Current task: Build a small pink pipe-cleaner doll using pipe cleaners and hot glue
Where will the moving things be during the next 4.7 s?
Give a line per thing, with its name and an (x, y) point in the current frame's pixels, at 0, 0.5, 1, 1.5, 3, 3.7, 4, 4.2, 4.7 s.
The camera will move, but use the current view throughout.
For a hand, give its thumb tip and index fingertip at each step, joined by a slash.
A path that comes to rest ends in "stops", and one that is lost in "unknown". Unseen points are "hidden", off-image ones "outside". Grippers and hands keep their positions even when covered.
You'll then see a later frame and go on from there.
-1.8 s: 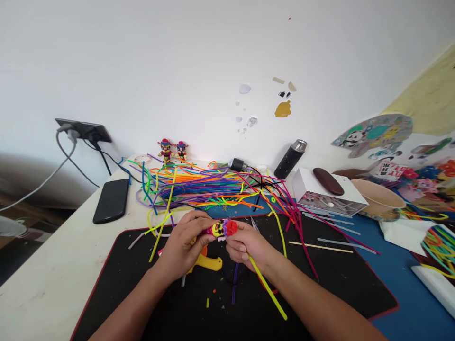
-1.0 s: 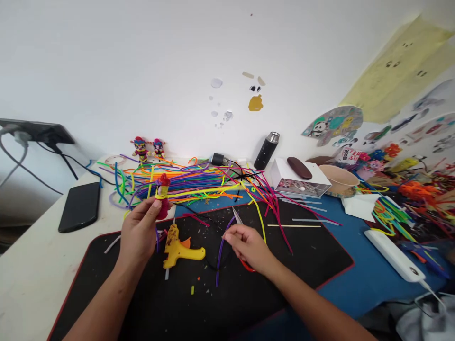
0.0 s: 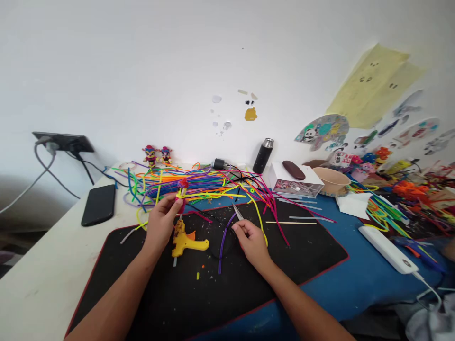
pink pipe-cleaner doll: (181, 197) (190, 203) (196, 210) (189, 208) (188, 201) (198, 206) (198, 208) (199, 208) (202, 214)
yellow pipe cleaner: (213, 195) (218, 197) (235, 205) (235, 203) (221, 192) (229, 195) (228, 197) (249, 218) (249, 215)
left hand: (184, 199)/(181, 198) (192, 205)/(191, 206) (197, 213)/(196, 213) (191, 208)/(191, 211) (189, 200)/(188, 205) (200, 203)/(197, 210) (200, 206)/(198, 212) (201, 210)/(198, 213) (198, 221)/(200, 218)
right hand: (234, 225)/(234, 232) (215, 217)/(214, 219) (204, 212)/(205, 216) (195, 208)/(198, 213) (197, 202)/(194, 200) (205, 208)/(202, 212) (205, 209)/(205, 215) (203, 208)/(206, 215) (204, 215)/(207, 219)

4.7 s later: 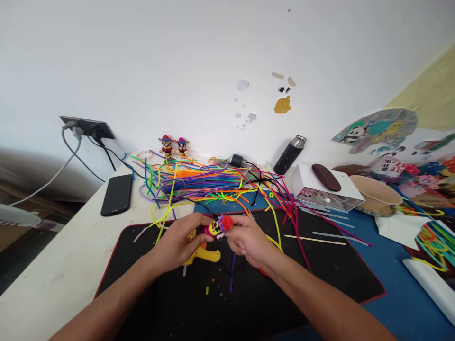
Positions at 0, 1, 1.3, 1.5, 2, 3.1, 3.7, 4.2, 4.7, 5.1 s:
pink pipe-cleaner doll: (217, 227) (216, 217) (218, 221) (219, 223) (219, 224) (221, 226) (220, 226) (217, 225) (205, 219) (209, 222)
yellow pipe cleaner: (272, 241) (271, 242) (270, 242) (270, 243) (273, 243) (276, 244) (274, 242) (271, 243) (270, 242) (251, 221)
left hand: (212, 235)/(214, 230) (220, 229)/(207, 212) (222, 235)/(210, 217) (223, 239)/(212, 218) (223, 238)/(212, 209) (222, 240)/(214, 210) (220, 240)/(215, 217) (220, 239)/(211, 210) (204, 224)/(204, 210) (206, 228)/(208, 213)
right hand: (219, 231)/(222, 234) (225, 219)/(224, 221) (220, 225)/(222, 227) (220, 228)/(223, 228) (223, 228)/(226, 229) (224, 232)/(223, 232) (221, 233)/(219, 233) (218, 232)/(218, 232) (226, 224)/(222, 224) (219, 225)/(217, 221)

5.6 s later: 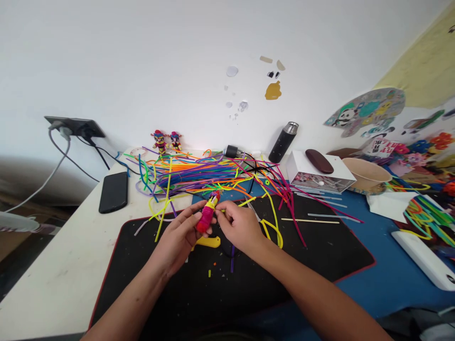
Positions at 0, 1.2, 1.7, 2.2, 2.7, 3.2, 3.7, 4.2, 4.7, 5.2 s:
pink pipe-cleaner doll: (208, 213) (211, 219) (214, 221) (210, 221) (196, 203) (202, 197) (204, 194) (205, 190) (208, 190) (210, 190)
yellow pipe cleaner: (244, 204) (248, 204) (248, 205) (245, 205) (226, 197) (228, 188) (233, 187) (235, 184) (239, 182) (241, 182)
red and yellow scissors: (261, 224) (261, 224) (261, 224) (261, 224) (261, 224) (259, 227) (267, 230) (275, 241) (265, 230) (257, 221)
left hand: (207, 214)/(208, 203) (209, 228)/(204, 192) (208, 232)/(213, 198) (202, 233)/(209, 201) (195, 209)/(188, 178) (203, 202)/(197, 174) (207, 198)/(198, 173) (208, 193)/(199, 175) (211, 191)/(201, 174) (215, 191)/(199, 170)
right hand: (218, 212)/(215, 213) (218, 218)/(219, 225) (216, 223)/(220, 227) (209, 226)/(215, 229) (236, 211)/(235, 214) (262, 238)/(260, 223) (264, 232)/(265, 229) (274, 240)/(261, 240) (262, 225)/(239, 229) (246, 217)/(232, 223)

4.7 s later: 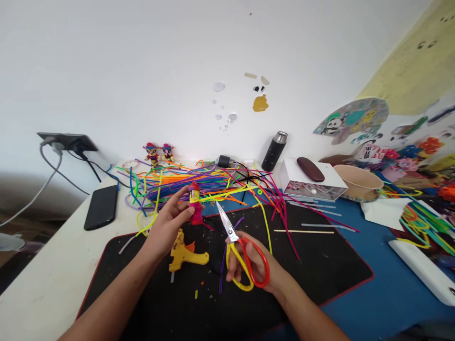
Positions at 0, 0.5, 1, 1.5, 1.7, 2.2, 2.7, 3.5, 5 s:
pink pipe-cleaner doll: (195, 204) (197, 203) (204, 210) stops
yellow pipe cleaner: (227, 194) (228, 194) (230, 199) (230, 202) (229, 203) (228, 201) (228, 200) (228, 203) (235, 205)
red and yellow scissors: (240, 250) (232, 242) (225, 243) (222, 242) (220, 241) (220, 239) (223, 240) (224, 241) (244, 237)
left hand: (196, 205)/(189, 186) (200, 206)/(187, 183) (206, 214)/(193, 186) (205, 217)/(191, 190) (205, 218)/(191, 191) (206, 217)/(191, 191) (206, 218)/(191, 192) (206, 218)/(191, 194) (203, 212)/(201, 195)
right hand: (247, 240)/(227, 244) (231, 232)/(219, 237) (216, 233)/(212, 238) (210, 234)/(213, 244) (209, 233)/(212, 243) (208, 231)/(210, 240) (209, 231)/(211, 241) (208, 233)/(212, 243) (235, 241)/(238, 234)

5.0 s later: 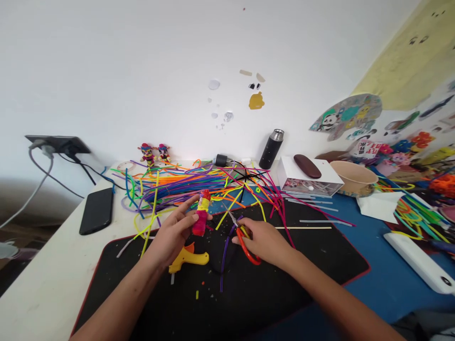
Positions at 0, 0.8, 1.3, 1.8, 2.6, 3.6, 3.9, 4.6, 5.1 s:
pink pipe-cleaner doll: (203, 212) (211, 224) (212, 225) (213, 227) (208, 219) (205, 227) stops
red and yellow scissors: (243, 237) (229, 240) stops
left hand: (201, 213)/(199, 196) (209, 226)/(206, 202) (208, 226)/(208, 204) (210, 229)/(212, 208) (215, 226)/(200, 197) (206, 228)/(208, 217) (206, 231)/(209, 220) (212, 231)/(211, 219) (215, 236)/(211, 217)
right hand: (235, 240)/(238, 233) (216, 222)/(213, 227) (216, 222)/(217, 227) (218, 223)/(219, 226) (222, 222)/(213, 229) (210, 240)/(205, 253) (210, 244)/(204, 255) (207, 248)/(205, 251) (207, 248)/(207, 253)

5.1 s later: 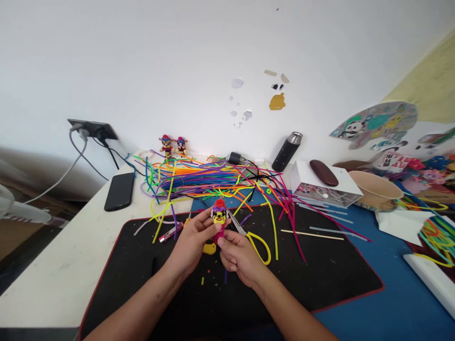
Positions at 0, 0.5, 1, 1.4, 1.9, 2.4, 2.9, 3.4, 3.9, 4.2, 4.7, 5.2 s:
pink pipe-cleaner doll: (220, 220) (214, 220) (179, 210) (192, 218) (204, 217) (178, 200) (155, 211) (190, 225) (207, 225) (210, 226) (210, 230) (207, 230)
yellow hot glue gun: (208, 249) (208, 249) (208, 249) (208, 249) (208, 249) (208, 249) (189, 239) (219, 213) (228, 217) (232, 218) stops
left hand: (226, 228)/(223, 209) (218, 226)/(214, 205) (182, 211)/(174, 195) (195, 215)/(189, 200) (207, 220)/(201, 199) (181, 201)/(174, 186) (155, 210)/(149, 193) (192, 226)/(185, 205) (208, 233)/(207, 212) (210, 234)/(205, 215) (208, 235)/(205, 217) (208, 243)/(206, 220)
right hand: (218, 237)/(216, 242) (215, 236)/(210, 242) (215, 253)/(214, 253) (231, 236)/(230, 236) (242, 230)/(240, 231) (222, 243)/(223, 232) (203, 252)/(209, 247) (227, 226)/(227, 231) (231, 233)/(230, 238) stops

